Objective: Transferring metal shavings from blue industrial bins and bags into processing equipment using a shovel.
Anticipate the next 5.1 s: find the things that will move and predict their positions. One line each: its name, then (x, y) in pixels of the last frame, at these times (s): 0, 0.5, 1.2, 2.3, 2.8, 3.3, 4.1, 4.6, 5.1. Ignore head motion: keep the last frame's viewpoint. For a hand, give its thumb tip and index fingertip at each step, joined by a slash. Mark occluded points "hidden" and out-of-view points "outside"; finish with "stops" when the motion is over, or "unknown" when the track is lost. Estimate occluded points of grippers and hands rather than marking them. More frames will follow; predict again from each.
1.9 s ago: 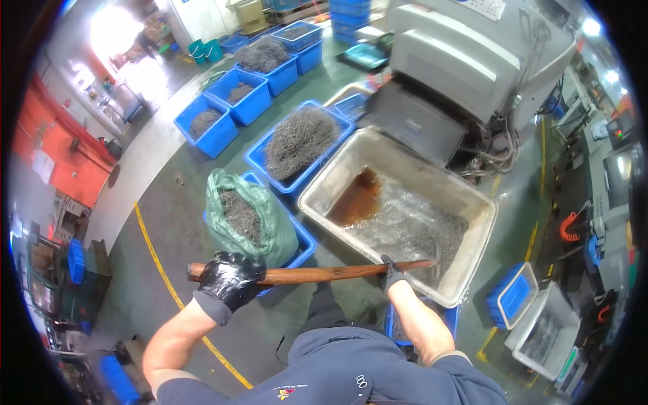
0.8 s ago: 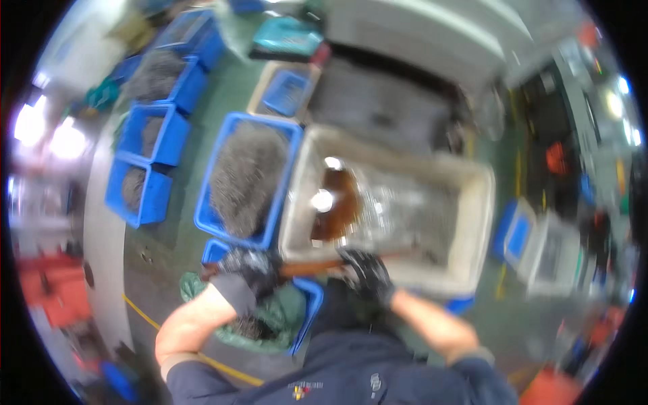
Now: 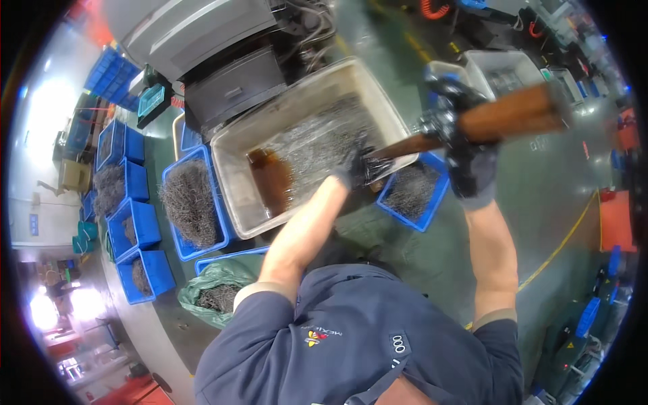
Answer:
wooden-handled shovel: (420, 144) (465, 175) (407, 188) (405, 183) (386, 70) (421, 95) (396, 118) (428, 130) (438, 96)
left hand: (385, 147)/(393, 155) (422, 165)/(422, 167) (392, 150)/(397, 161) (378, 165)/(372, 167) (342, 95)/(351, 97) (383, 101)/(390, 104) (350, 132)/(356, 137) (393, 130)/(397, 138) (416, 122)/(426, 127)
right hand: (446, 117)/(444, 96) (546, 163)/(545, 141) (476, 264)/(472, 256) (505, 230)/(502, 222) (456, 16)/(452, 14) (571, 81)/(572, 80) (502, 76)/(501, 72) (588, 123)/(593, 124) outside

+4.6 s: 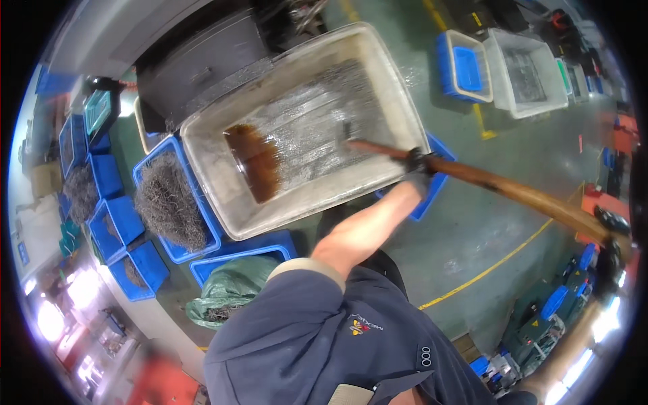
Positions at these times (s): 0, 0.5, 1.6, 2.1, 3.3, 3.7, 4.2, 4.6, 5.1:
wooden-handled shovel: (461, 172) (494, 165) (464, 234) (456, 247) (388, 200) (389, 231) (402, 293) (409, 304) (385, 295)
clump of gray metal shavings: (351, 86) (351, 86) (351, 86) (351, 86) (353, 73) (352, 82) (410, 135) (452, 176) (427, 187)
left hand: (415, 147)/(415, 151) (440, 136)/(448, 139) (419, 178)/(420, 177) (428, 187)/(432, 188) (386, 180)/(387, 183) (387, 212)/(389, 216) (405, 279)/(405, 282) (409, 301)/(409, 303) (378, 277)/(378, 281)
right hand: (603, 249)/(606, 247) (611, 188)/(614, 170) (519, 337)/(521, 334) (501, 343)/(505, 332) (412, 303)/(415, 297) (402, 335)/(406, 329) (383, 384)/(387, 381) (361, 395)/(364, 392) (348, 389)/(350, 387)

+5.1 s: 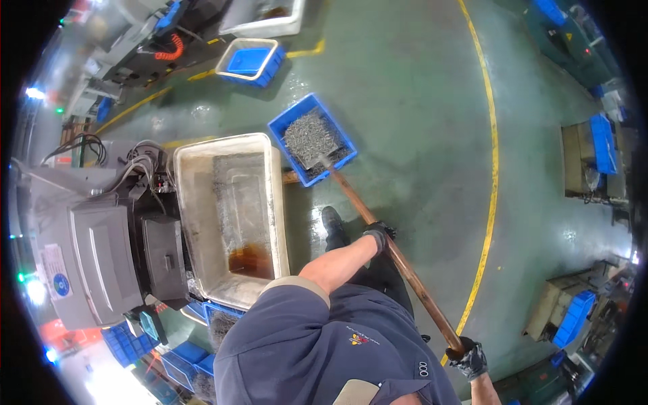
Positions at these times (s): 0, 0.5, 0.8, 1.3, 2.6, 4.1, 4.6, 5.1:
wooden-handled shovel: (380, 231) (376, 228) (379, 229) (390, 214) (214, 123) (273, 180) (319, 209) (395, 223)
left hand: (382, 221)/(386, 225) (376, 223)/(375, 226) (387, 232)/(383, 233) (409, 209)/(414, 213) (226, 132)/(229, 123) (272, 170)/(278, 171) (335, 196)/(338, 201) (404, 219)/(406, 218)
right hand: (451, 351)/(457, 345) (482, 327)/(471, 332) (478, 338)/(476, 339) (521, 305)/(525, 298) (187, 48)/(187, 39) (377, 202)/(360, 178) (475, 268)/(474, 255) (508, 313)/(509, 303)

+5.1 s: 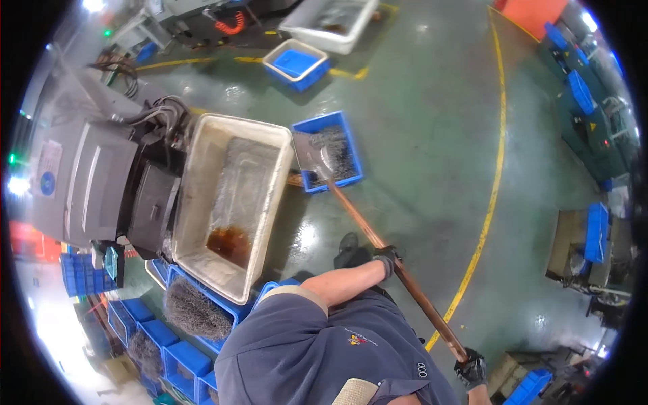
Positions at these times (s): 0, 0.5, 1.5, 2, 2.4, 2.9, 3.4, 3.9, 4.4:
wooden-handled shovel: (380, 245) (416, 209) (401, 83) (423, 118) (427, 180) (408, 234) (409, 335) (377, 391) outside
small blue plastic bin: (327, 152) (327, 152) (329, 155) (349, 193) (367, 251) (371, 290) (357, 345) (339, 382) outside
clump of gray metal shavings: (334, 152) (334, 152) (329, 156) (348, 193) (367, 252) (373, 287) (362, 344) (344, 382) outside
left hand: (389, 246)/(390, 247) (407, 202)/(407, 207) (383, 96)/(384, 97) (403, 133)/(404, 136) (408, 192)/(410, 193) (437, 233)/(433, 223) (464, 317)/(460, 311) (429, 373)/(425, 368) (456, 392)/(454, 389)
right hand: (461, 359)/(464, 350) (528, 269)/(527, 267) outside (458, 30)/(449, 33) (446, 73)/(439, 79) (431, 153)/(430, 150) (438, 280)/(438, 276) (400, 360)/(400, 357) outside

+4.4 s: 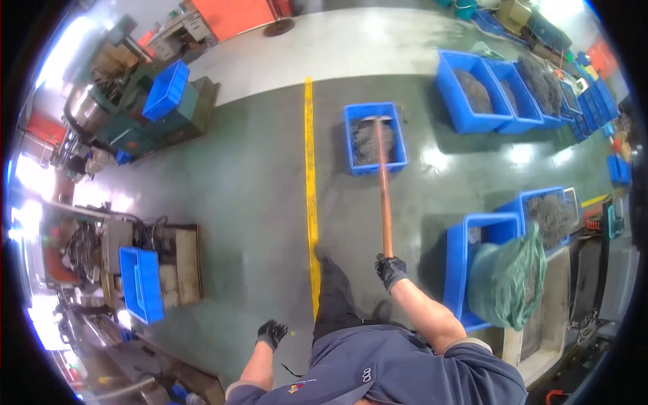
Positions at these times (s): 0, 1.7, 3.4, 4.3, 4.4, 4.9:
wooden-handled shovel: (385, 192) outside (466, 3) (503, 8) (508, 11) (520, 10)
small blue plastic bin: (375, 138) (403, 28) (483, 37) (510, 39) (512, 39) (521, 44)
clump of gray metal shavings: (372, 142) (403, 29) (482, 39) (509, 41) (511, 41) (521, 46)
left hand: (269, 324)/(273, 323) outside outside (488, 2)/(488, 3) (494, 2)/(494, 5) (504, 2)/(504, 5)
right hand: (376, 254)/(378, 256) (339, 2)/(339, 4) (450, 2)/(449, 1) (493, 5)/(491, 3) (492, 4)/(492, 5) (510, 6)/(509, 6)

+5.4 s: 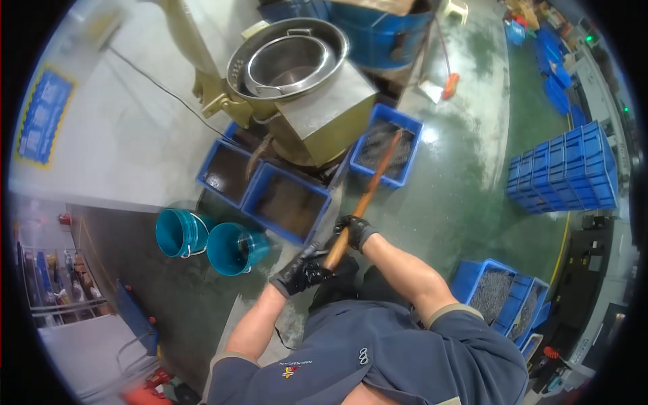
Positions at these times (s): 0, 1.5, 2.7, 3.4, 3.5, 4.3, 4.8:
wooden-handled shovel: (367, 197) (343, 174) (385, 163) (382, 225) (384, 227) (387, 216) (388, 217)
left hand: (324, 267)/(327, 250) (265, 213)/(271, 163) (411, 102)/(407, 78) (369, 300)/(358, 293) (374, 302)/(363, 295) (382, 298)/(377, 307) (386, 296)/(381, 304)
right hand: (343, 217)/(341, 219) (354, 160)/(346, 161) (374, 174)/(368, 175) (377, 208)/(379, 210) (380, 213)/(381, 215) (384, 193)/(384, 194) (386, 193)/(384, 194)

